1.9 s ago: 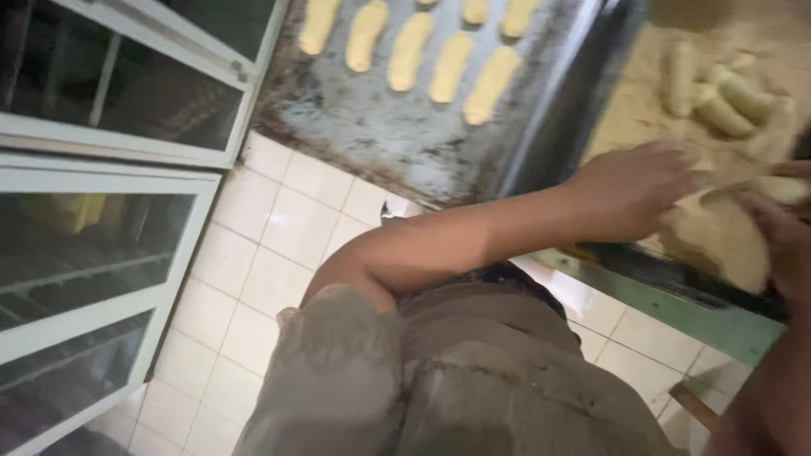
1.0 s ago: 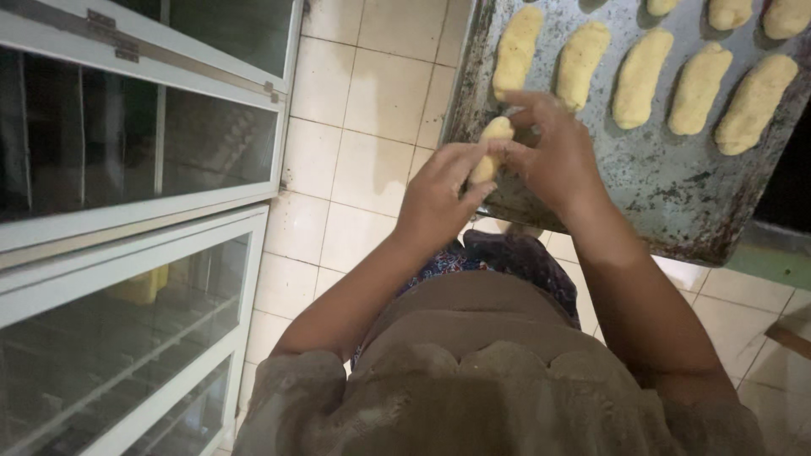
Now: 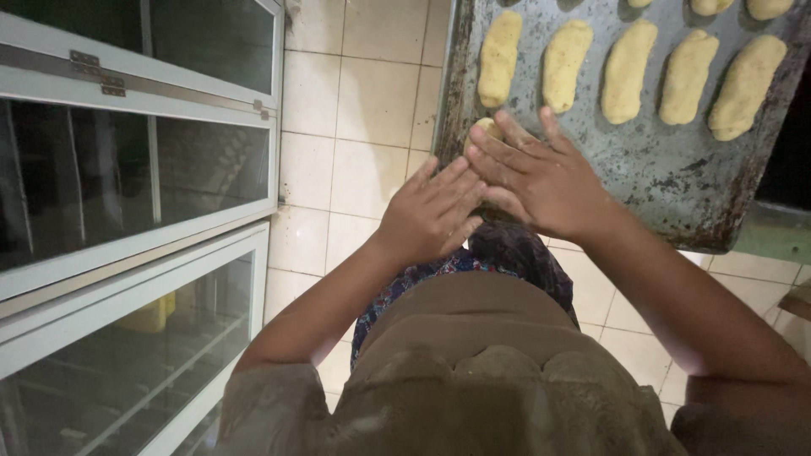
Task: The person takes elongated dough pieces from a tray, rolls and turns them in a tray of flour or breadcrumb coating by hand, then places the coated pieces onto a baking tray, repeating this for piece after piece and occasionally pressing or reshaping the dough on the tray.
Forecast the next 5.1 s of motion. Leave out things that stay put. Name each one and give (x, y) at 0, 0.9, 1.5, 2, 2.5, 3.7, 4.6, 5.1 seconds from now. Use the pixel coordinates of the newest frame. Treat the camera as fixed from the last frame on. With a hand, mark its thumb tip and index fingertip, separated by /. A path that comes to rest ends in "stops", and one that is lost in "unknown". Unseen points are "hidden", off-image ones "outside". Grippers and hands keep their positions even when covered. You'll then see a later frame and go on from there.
elongated dough piece: (484, 149) (514, 168) stops
elongated dough piece: hidden outside outside outside outside (611, 174) (561, 173) (573, 176)
left hand: (475, 220)/(478, 185) outside outside outside outside (549, 183)/(549, 150) (555, 225)/(552, 187) (590, 211)/(602, 155)
right hand: (486, 197)/(472, 149) outside outside outside outside (584, 171)/(571, 117) (573, 194)/(553, 156) outside

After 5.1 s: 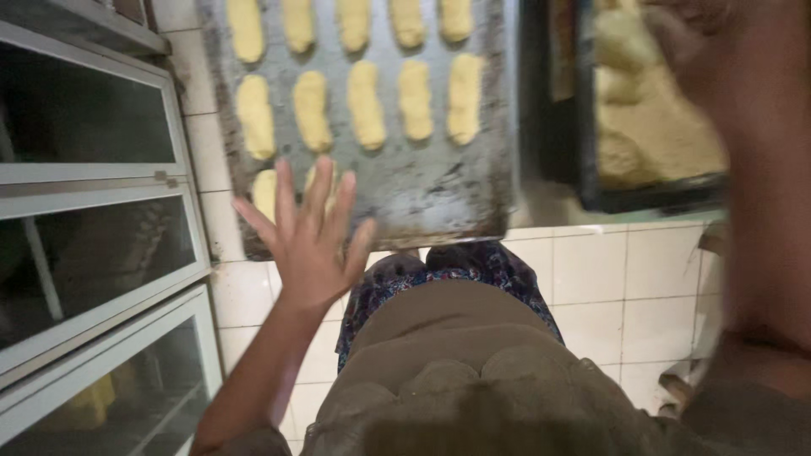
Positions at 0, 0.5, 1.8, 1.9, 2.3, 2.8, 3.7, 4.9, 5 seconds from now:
elongated dough piece: hidden (609, 57) (669, 106) (696, 77) (689, 84) (733, 39) (381, 182) (377, 189) (377, 189)
elongated dough piece: hidden hidden (655, 53) (655, 53) (655, 53) (655, 53) (655, 53) (655, 53) (641, 78)
left hand: (374, 220)/(355, 173) (582, 41)/(578, 22) (640, 148)/(642, 117) (661, 131)/(655, 80) (661, 135)/(672, 86) (610, 135)/(614, 76) (401, 230)/(403, 215) (610, 136)/(627, 97) (597, 94)/(593, 93)
right hand: (642, 13)/outside (585, 65)/(602, 40) (669, 103)/(645, 116) (731, 31)/(688, 62) (712, 50)/(672, 55) (716, 52)/(714, 13) (414, 188)/(388, 164) (646, 78)/(655, 44) (623, 106)/(637, 73)

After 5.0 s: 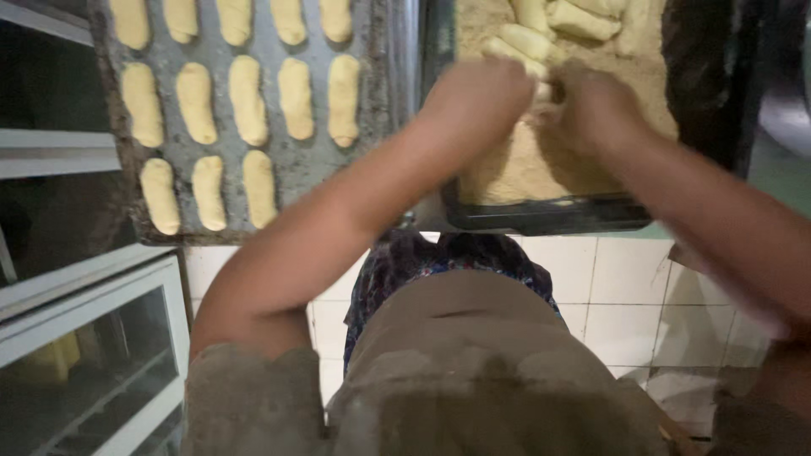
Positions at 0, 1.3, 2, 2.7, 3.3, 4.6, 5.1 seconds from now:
elongated dough piece: (540, 92) (588, 95) (599, 97) (318, 186) (313, 175) stops
elongated dough piece: (511, 54) (511, 54) (511, 54) hidden hidden hidden (554, 121)
left hand: (500, 105)/(501, 103) (551, 117)/(551, 85) (561, 115)/(562, 104) (329, 213)/(325, 191) (339, 228)/(342, 206) (356, 246)/(343, 184) (534, 128)/(547, 121)
right hand: (536, 117)/(554, 84) (618, 31)/(565, 77) (627, 60)/(602, 61) (346, 179)/(334, 163) (336, 172)/(333, 134) (456, 138)/(470, 97) (577, 146)/(572, 118)

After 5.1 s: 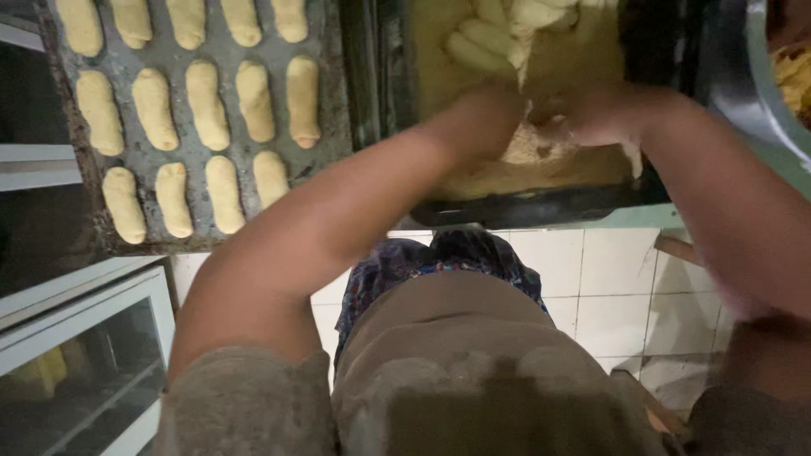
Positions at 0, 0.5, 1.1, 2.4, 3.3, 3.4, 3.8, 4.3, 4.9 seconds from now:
elongated dough piece: (527, 117) (502, 142) (513, 104) (382, 161) (352, 171) (351, 169) (350, 166) hidden hidden
left hand: (505, 124)/(519, 117) (490, 164)/(496, 144) (498, 103)/(508, 95) (312, 196)/(315, 161) (344, 245)/(349, 215) (348, 245)/(350, 212) (320, 230)/(317, 198) (420, 261)/(433, 242) outside
right hand: (548, 141)/(543, 113) (521, 136)/(513, 125) (539, 88)/(519, 62) (380, 171)/(374, 147) (366, 198)/(341, 168) (372, 195)/(341, 163) (344, 209)/(335, 166) (423, 247)/(446, 210) outside

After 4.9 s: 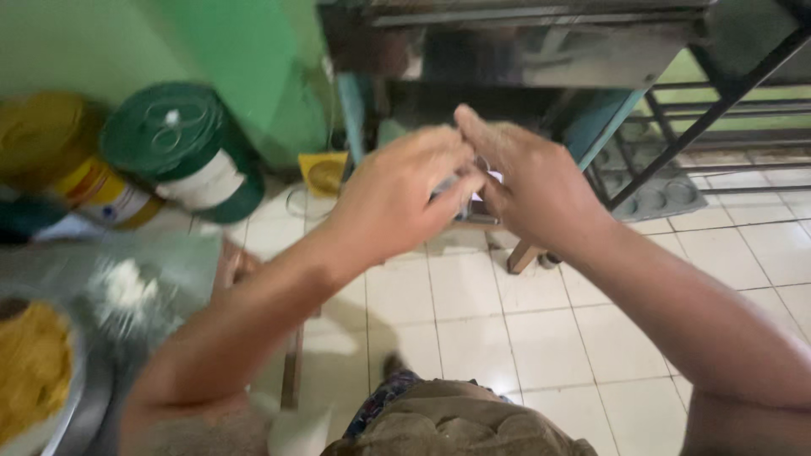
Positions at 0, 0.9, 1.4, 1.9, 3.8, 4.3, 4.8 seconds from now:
left hand: (475, 183)/(470, 151) outside outside outside outside outside outside
right hand: (475, 179)/(464, 109) (631, 1)/outside (596, 12)/outside (520, 47)/(517, 41) outside unknown

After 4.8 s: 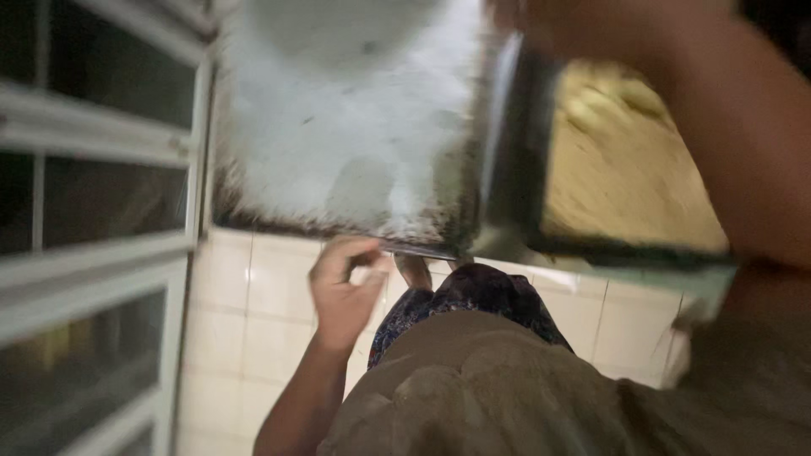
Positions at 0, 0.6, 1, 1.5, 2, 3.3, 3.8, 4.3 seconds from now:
metal baking tray: (348, 95) (341, 73) stops
elongated dough piece: hidden (575, 102) (569, 185) (583, 181) (623, 143) (621, 134) (689, 85) outside
left hand: (390, 258)/(380, 243) (554, 149)/(556, 132) (528, 191)/(531, 173) (557, 205)/(563, 180) (607, 184)/(617, 149) (614, 157)/(602, 124) (671, 120)/(662, 76) outside

